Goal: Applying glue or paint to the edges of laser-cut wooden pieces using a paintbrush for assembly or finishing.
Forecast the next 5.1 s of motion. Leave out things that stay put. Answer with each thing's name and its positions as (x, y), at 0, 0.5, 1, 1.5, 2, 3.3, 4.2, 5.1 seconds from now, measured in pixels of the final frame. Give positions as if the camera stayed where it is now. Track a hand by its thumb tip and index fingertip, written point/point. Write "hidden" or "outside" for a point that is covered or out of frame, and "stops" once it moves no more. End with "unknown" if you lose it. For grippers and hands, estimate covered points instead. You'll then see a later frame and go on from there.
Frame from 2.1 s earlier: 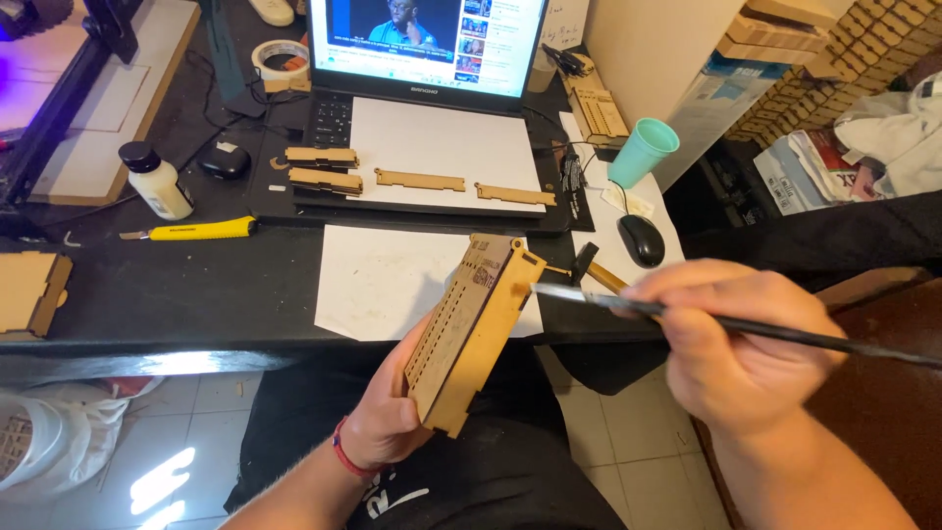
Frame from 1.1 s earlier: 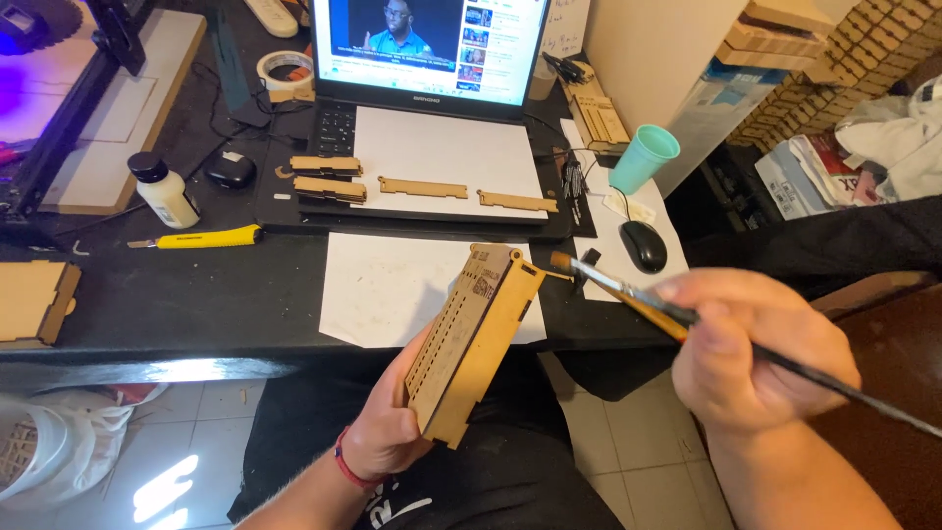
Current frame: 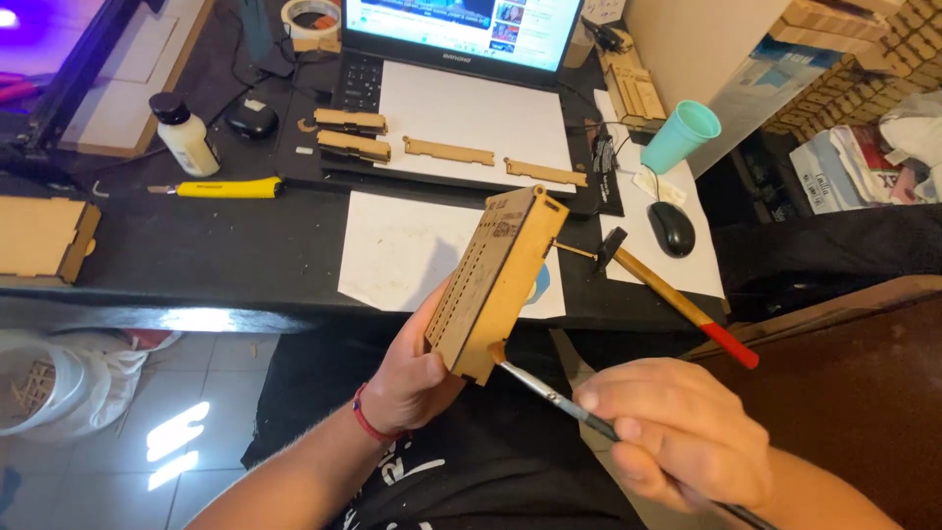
engraved laser-cut wooden box: (495, 283) (494, 275) (496, 281) (498, 297) (504, 314) stops
black-handled paintbrush: (640, 446) (692, 417) (715, 343) (763, 287) (824, 180) (789, 303) (774, 393) (790, 310)
left hand: (440, 361)/(490, 268) (443, 355)/(486, 266) (446, 361)/(485, 267) (445, 375)/(496, 278) (446, 386)/(499, 286) (450, 390)/(507, 290) (455, 387)/(509, 285) (457, 386)/(508, 287)
right hand: (627, 453)/(622, 427) (669, 391)/(663, 397) (675, 309)/(676, 308) (709, 248)/(708, 273) (759, 155)/(730, 184) (754, 269)/(732, 302) (722, 344)/(712, 363) (749, 261)/(713, 291)

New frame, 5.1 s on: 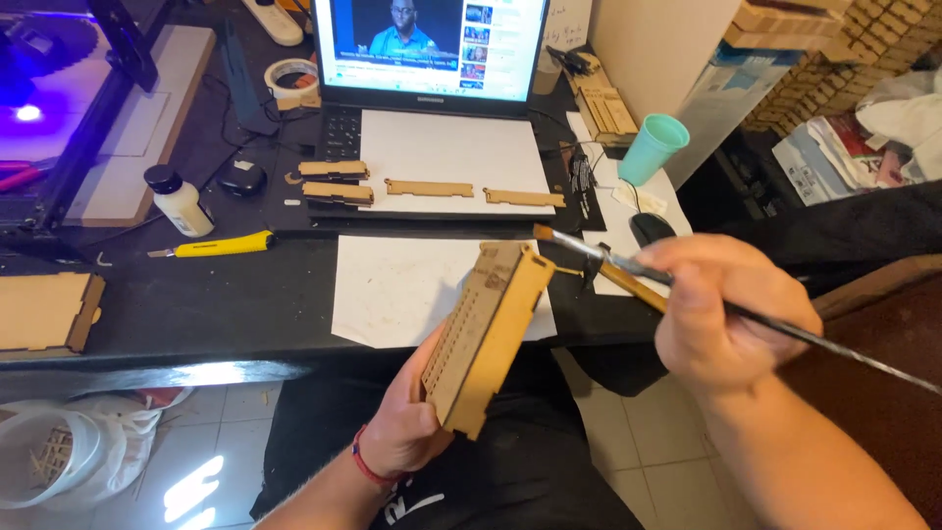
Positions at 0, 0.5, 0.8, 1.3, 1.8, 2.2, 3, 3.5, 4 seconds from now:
engraved laser-cut wooden box: (484, 337) (486, 335) (485, 330) (478, 311) (468, 302) (468, 306) (476, 298) (482, 299) (412, 272)
black-handled paintbrush: (739, 311) (718, 412) (697, 430) (657, 462) (640, 440) (686, 329) (573, 334) (575, 339) (574, 390)
left hand: (433, 415)/(485, 312) (437, 413)/(483, 306) (432, 410)/(480, 302) (429, 391)/(474, 299) (430, 380)/(467, 295) (420, 393)/(469, 293) (479, 382)/(414, 275) (481, 407)/(447, 302) (403, 330)/(399, 296)
right hand: (692, 268)/(671, 299) (640, 369)/(647, 381) (642, 382)/(665, 395) (621, 430)/(661, 451) (591, 396)/(587, 417) (722, 359)/(718, 329) (572, 321)/(552, 324) (593, 327)/(549, 331) (548, 392)/(545, 386)

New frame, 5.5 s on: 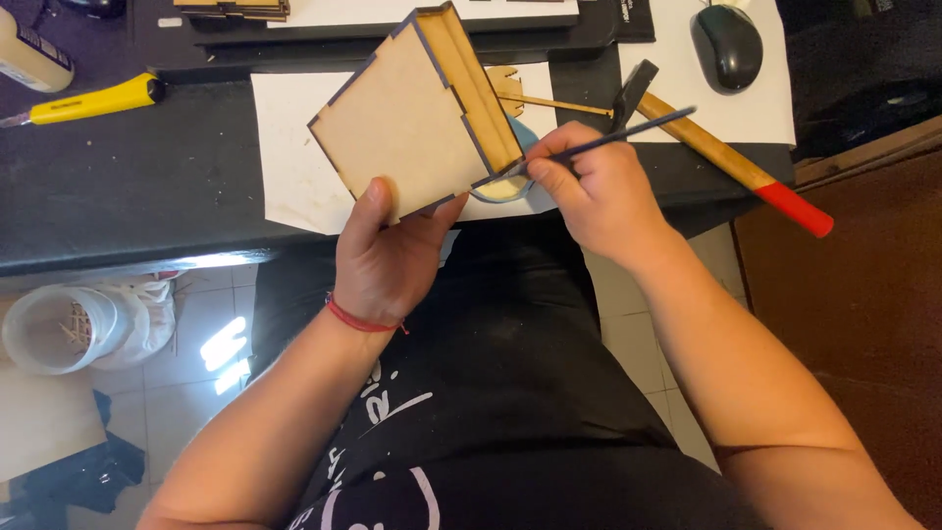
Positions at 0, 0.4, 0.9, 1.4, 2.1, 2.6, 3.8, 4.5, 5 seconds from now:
engraved laser-cut wooden box: (415, 118) (408, 113) (399, 99) (378, 106) (406, 137) (381, 151) (378, 208) (372, 204) (372, 200)
black-handled paintbrush: (583, 147) (571, 124) (562, 103) (677, 59) outside (682, 208) (597, 403) (679, 471) (722, 414)
left hand: (371, 175)/(398, 130) (374, 176)/(389, 114) (366, 164)/(376, 99) (347, 175)/(356, 107) (361, 195)/(388, 142) (337, 202)/(372, 131) (332, 232)/(378, 144) (327, 230)/(371, 137) (323, 229)/(368, 131)
right hand: (532, 160)/(533, 158) (521, 152)/(520, 153) (515, 133)/(518, 136) (643, 63)/(635, 78) outside/(590, 1) (552, 193)/(551, 181) (492, 322)/(509, 295) (532, 390)/(535, 370) (511, 355)/(502, 339)

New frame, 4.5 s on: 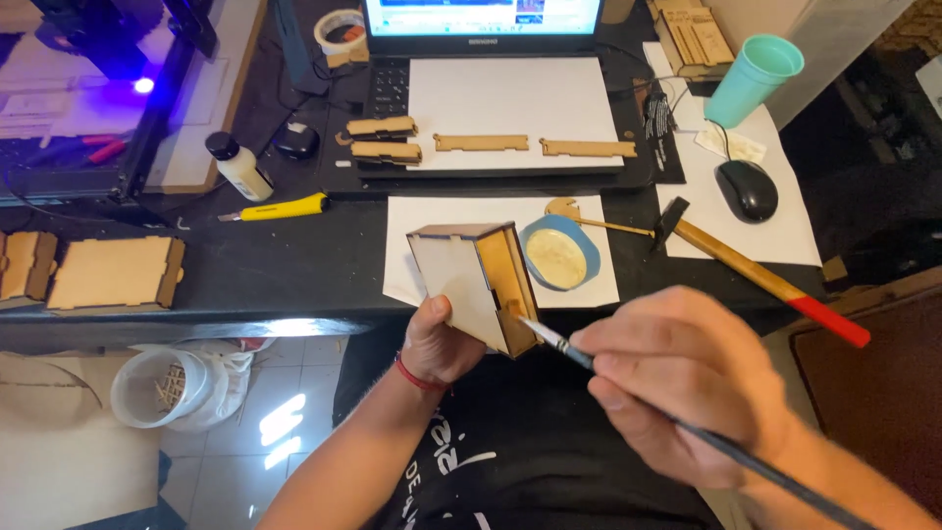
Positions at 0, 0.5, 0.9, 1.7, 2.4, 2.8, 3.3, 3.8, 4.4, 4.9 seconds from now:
engraved laser-cut wooden box: (474, 286) (475, 283) (479, 279) (500, 277) (506, 267) (511, 270) (501, 275) (497, 272) (489, 290) (484, 296)
black-handled paintbrush: (692, 430) (706, 377) (706, 344) (686, 365) (653, 326) (646, 287) (617, 278) (682, 325) (587, 423) (604, 424)
left hand: (446, 299)/(476, 242) (444, 298)/(475, 238) (446, 298)/(474, 236) (453, 293)/(493, 256) (456, 289)/(495, 253) (458, 291)/(494, 252) (448, 295)/(490, 252) (448, 292)/(495, 250) (441, 300)/(488, 251) (441, 303)/(488, 254)
right hand: (600, 381)/(601, 370) (591, 348)/(582, 347) (605, 315)/(614, 320) (591, 379)/(586, 366) (581, 345)/(578, 348) (563, 337)/(567, 330) (589, 307)/(574, 281) (551, 275)/(544, 271) (523, 394)/(554, 386) (543, 410)/(559, 398)

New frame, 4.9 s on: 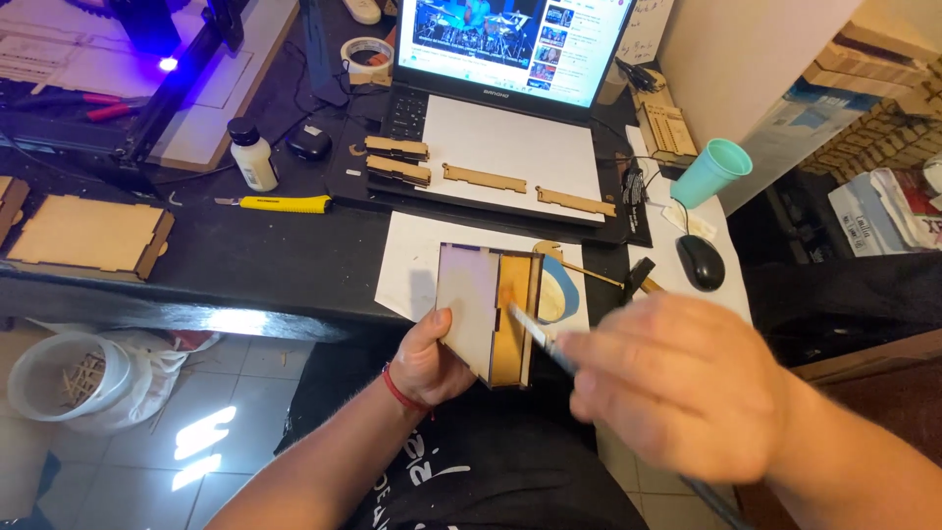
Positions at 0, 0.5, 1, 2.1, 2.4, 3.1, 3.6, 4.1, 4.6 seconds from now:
engraved laser-cut wooden box: (487, 314) (491, 316) (493, 316) (504, 306) (502, 276) (500, 277) (470, 260) (520, 267) (523, 302)
black-handled paintbrush: (626, 415) (643, 419) (680, 412) (727, 363) (762, 332) (699, 360) (765, 372) (632, 360) (637, 349)
left hand: (450, 313)/(493, 277) (455, 319)/(494, 277) (456, 320)/(496, 275) (464, 317)/(490, 280) (482, 310)/(480, 282) (487, 316)/(475, 299) (438, 301)/(444, 274) (533, 330)/(503, 283) (504, 374)/(459, 251)
right hand: (569, 402)/(589, 389) (584, 375)/(608, 359) (610, 365)/(636, 342) (618, 349)/(623, 355) (701, 306)/(707, 295) (624, 305)/(626, 302) (712, 342)/(722, 331) (584, 350)/(610, 322) (556, 339)/(625, 318)

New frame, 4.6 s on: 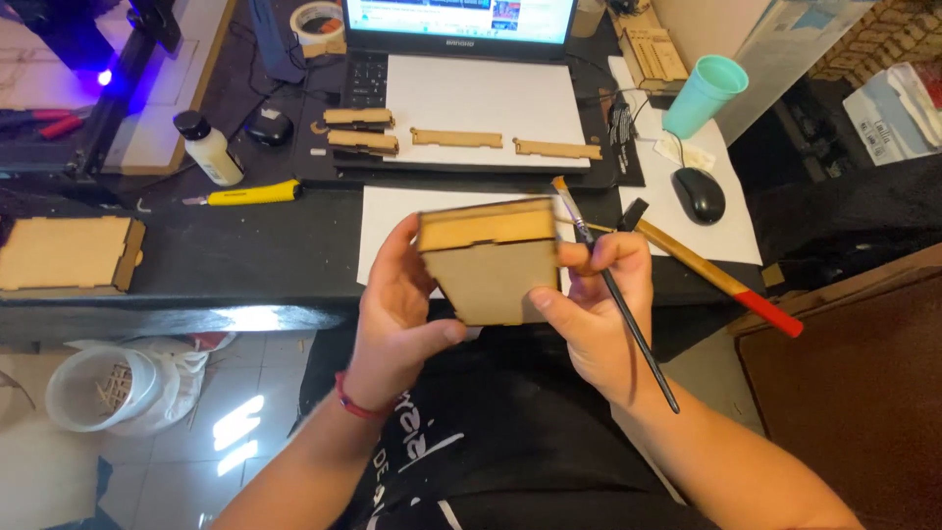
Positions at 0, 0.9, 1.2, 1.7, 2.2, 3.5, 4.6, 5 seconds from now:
engraved laser-cut wooden box: (490, 261) (441, 249) (462, 224) (428, 209) (445, 224) (474, 268) (458, 277) (460, 279)
black-handled paintbrush: (615, 294) (631, 233) (613, 201) (613, 213) (582, 221) (638, 219) (622, 402) (611, 389)
left hand: (475, 338)/(418, 217) (426, 272)/(449, 238) (448, 245)/(465, 214) (416, 230)/(443, 207) (433, 243)/(453, 219) (444, 271)/(493, 259) (420, 285)/(474, 265) (420, 287)/(475, 268)
right hand: (530, 294)/(601, 264) (593, 240)/(589, 234) (580, 210)/(575, 211) (562, 213)/(571, 211) (541, 226)/(542, 222) (601, 217)/(613, 207) (600, 410)/(590, 397) (588, 390)/(583, 379)

